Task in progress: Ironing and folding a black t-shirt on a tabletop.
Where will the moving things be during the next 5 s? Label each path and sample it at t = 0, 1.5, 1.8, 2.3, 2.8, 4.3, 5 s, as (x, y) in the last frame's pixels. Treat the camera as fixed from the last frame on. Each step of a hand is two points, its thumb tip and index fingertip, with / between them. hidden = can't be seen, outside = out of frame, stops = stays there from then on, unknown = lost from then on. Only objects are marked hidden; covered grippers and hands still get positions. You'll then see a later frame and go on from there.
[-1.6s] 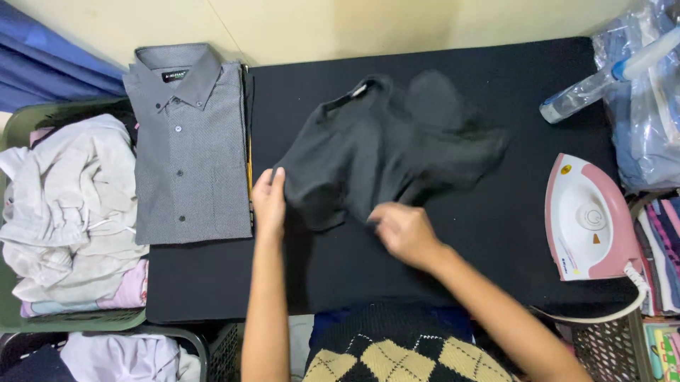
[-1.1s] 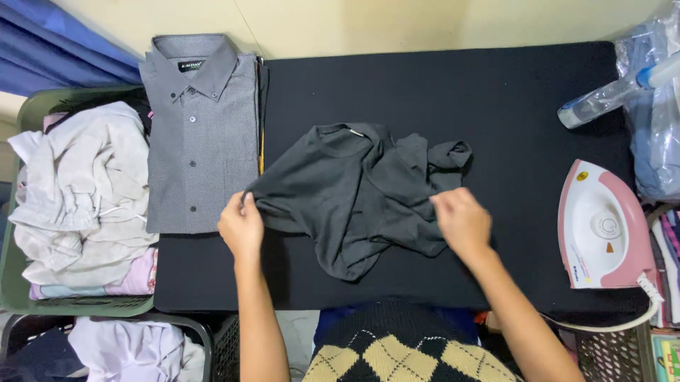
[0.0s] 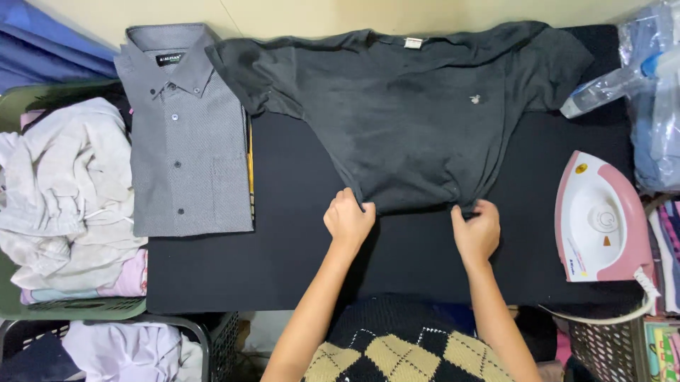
black t-shirt: (409, 127) (412, 163) (410, 170) (417, 148) (407, 121) (403, 144) (402, 141)
left hand: (364, 202)/(352, 202) (300, 234)/(284, 231) (297, 127)/(294, 129) (253, 66)/(254, 63) (318, 146)/(301, 130) (275, 250)/(268, 244) (271, 263)/(280, 253)
right hand: (459, 207)/(482, 202) (539, 217)/(541, 213) (518, 127)/(531, 131) (572, 77)/(584, 72) (508, 158)/(527, 148) (544, 263)/(537, 237) (545, 265)/(533, 250)

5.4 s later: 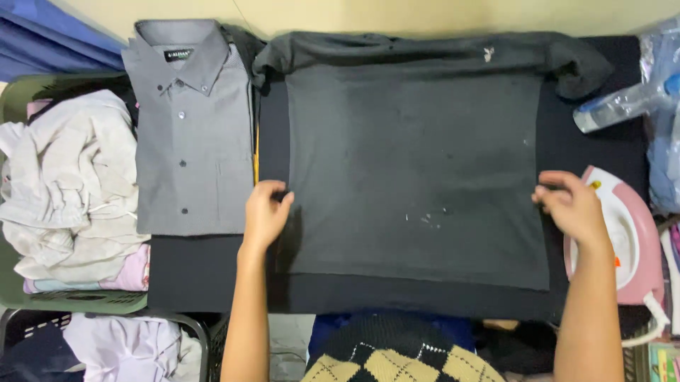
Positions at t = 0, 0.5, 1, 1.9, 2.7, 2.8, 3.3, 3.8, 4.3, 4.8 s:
pink and white iron: (618, 239) (618, 239) (618, 239) (618, 239) (465, 152) (471, 138) (518, 148) (459, 150) (407, 119) (339, 106)
left hand: (289, 196)/(281, 188) (283, 66)/(278, 71) (306, 79)/(277, 61) (345, 219)/(316, 194) (367, 209)/(340, 181) (367, 209)/(340, 181) (367, 207)/(340, 179) (365, 207)/(338, 180) stops
right hand: (540, 193)/(543, 181) (527, 77)/(541, 81) (532, 86)/(558, 61) (564, 257)/(597, 242) (475, 152)/(495, 136) (477, 138)/(495, 124) (523, 154)/(546, 146) (481, 148)/(483, 138) (416, 119)/(421, 110) (353, 95)/(354, 83)

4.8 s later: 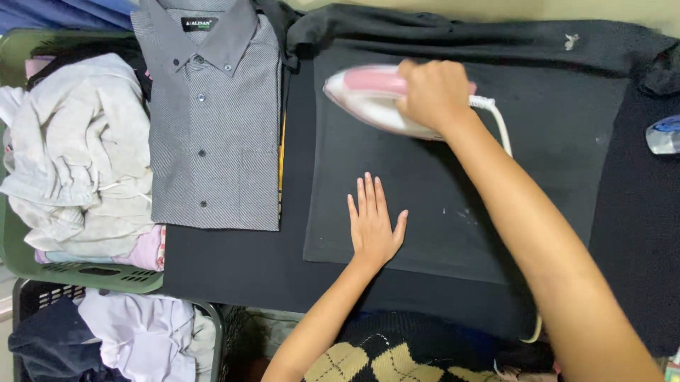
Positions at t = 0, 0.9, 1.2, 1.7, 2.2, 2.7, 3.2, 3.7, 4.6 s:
pink and white iron: (393, 101) (392, 155) (393, 181) (393, 223) (468, 181) (510, 180) (462, 229) (365, 256) (570, 248)
left hand: (405, 213)/(374, 180) (356, 247)/(323, 220) (352, 252)/(317, 227) (345, 253)/(311, 229) (345, 250)/(312, 227) (341, 249)/(309, 228) (323, 248)/(307, 231) (315, 248)/(304, 238) (417, 232)/(396, 197)
right hand: (410, 89)/(413, 75) (402, 151)/(404, 137) (400, 180)/(402, 166) (405, 228)/(403, 217) (485, 182)/(486, 170) (528, 180)/(537, 173) (476, 238)/(477, 223) (353, 280)/(357, 259) (571, 250)/(571, 245)

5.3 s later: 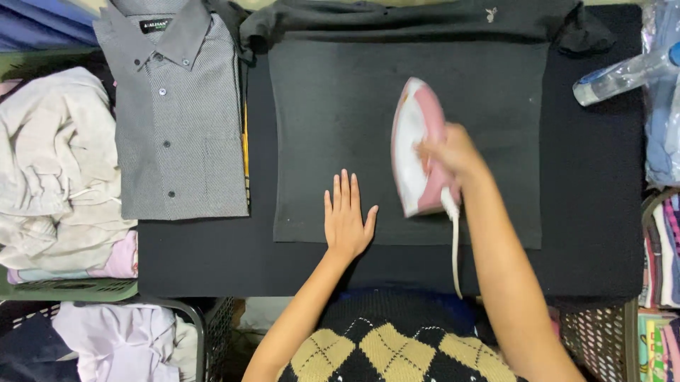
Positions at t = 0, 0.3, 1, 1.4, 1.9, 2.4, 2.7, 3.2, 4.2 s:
black t-shirt: (409, 115) (409, 115) (409, 115) (409, 115) (409, 115) (409, 115) (409, 115) (405, 121) (410, 144)
pink and white iron: (423, 151) (412, 155) (377, 114) (403, 138) (487, 150) (434, 211) (547, 178) (605, 200) (605, 200)
left hand: (375, 206)/(351, 176) (375, 204)/(350, 173) (334, 163)/(311, 139) (363, 132)/(348, 104) (386, 134)/(368, 102) (385, 132)/(369, 100) (363, 129)/(347, 104) (288, 117)/(270, 111) (291, 202)/(268, 204)
right hand: (416, 146)/(418, 146) (402, 157)/(406, 153) (360, 114)/(364, 114) (396, 140)/(397, 137) (489, 151)/(490, 146) (435, 217)/(435, 210) (552, 183)/(554, 174) (540, 135)/(559, 129) (521, 217)/(543, 221)

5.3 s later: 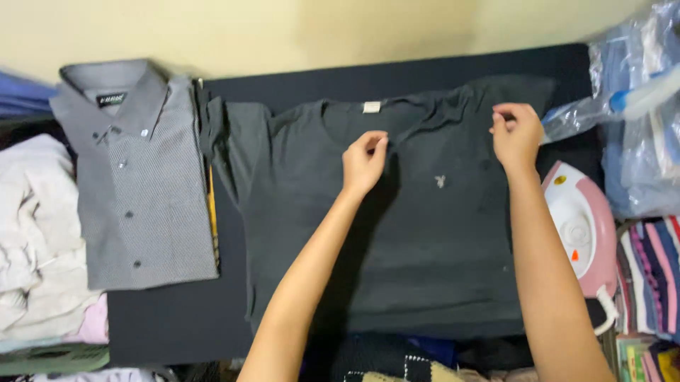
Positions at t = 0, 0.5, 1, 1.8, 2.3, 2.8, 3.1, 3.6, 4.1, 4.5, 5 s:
black t-shirt: (382, 212) (373, 209) (371, 189) (374, 196) (380, 191) stops
pink and white iron: (577, 231) (577, 231) (577, 231) (577, 231) (577, 231) (537, 207) (363, 224) (314, 203) (320, 206) (390, 181) (372, 198)
left hand: (383, 138)/(382, 135) (415, 102)/(410, 82) (358, 114)/(358, 107) (263, 112)/(252, 105) (288, 190)/(252, 164) (312, 269)/(274, 246) (310, 276)/(268, 258) (311, 277)/(265, 263) (311, 277)/(265, 263) (313, 276)/(265, 261) (318, 228)/(285, 205)
right hand: (496, 116)/(497, 112) (473, 87)/(480, 85) (438, 95)/(435, 79) (328, 107)/(324, 93) (524, 210)/(545, 195) (551, 223)/(568, 206) (358, 230)/(345, 208) (301, 210)/(290, 201) (311, 205)/(304, 196) (380, 185)/(374, 164) (372, 186)/(367, 169)

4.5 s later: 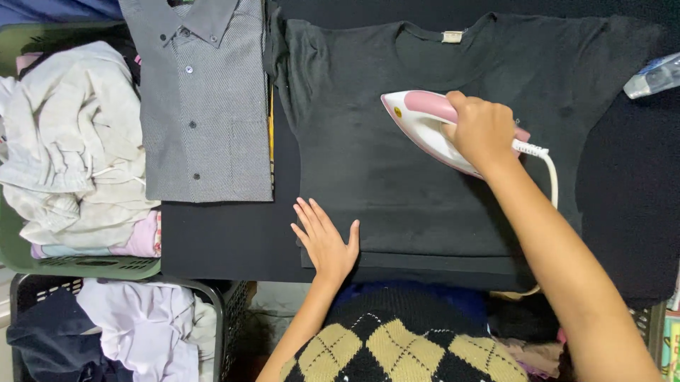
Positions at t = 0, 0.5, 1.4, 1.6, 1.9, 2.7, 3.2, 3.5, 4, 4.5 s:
pink and white iron: (452, 129) (429, 146) (376, 127) (375, 89) (398, 132) (542, 91) (532, 69) (512, 99) (530, 113) (506, 135)
left hand: (357, 219)/(312, 199) (367, 173)/(336, 146) (363, 168)/(328, 144) (363, 167)/(328, 143) stops
right hand: (442, 131)/(440, 107) (432, 132)/(429, 113) (369, 115)/(377, 94) (373, 74)/(376, 53) (398, 122)/(395, 95) (554, 77)/(581, 66) (543, 54)/(571, 35) (523, 83)/(549, 69) (542, 96)/(564, 83) (519, 120)/(540, 105)

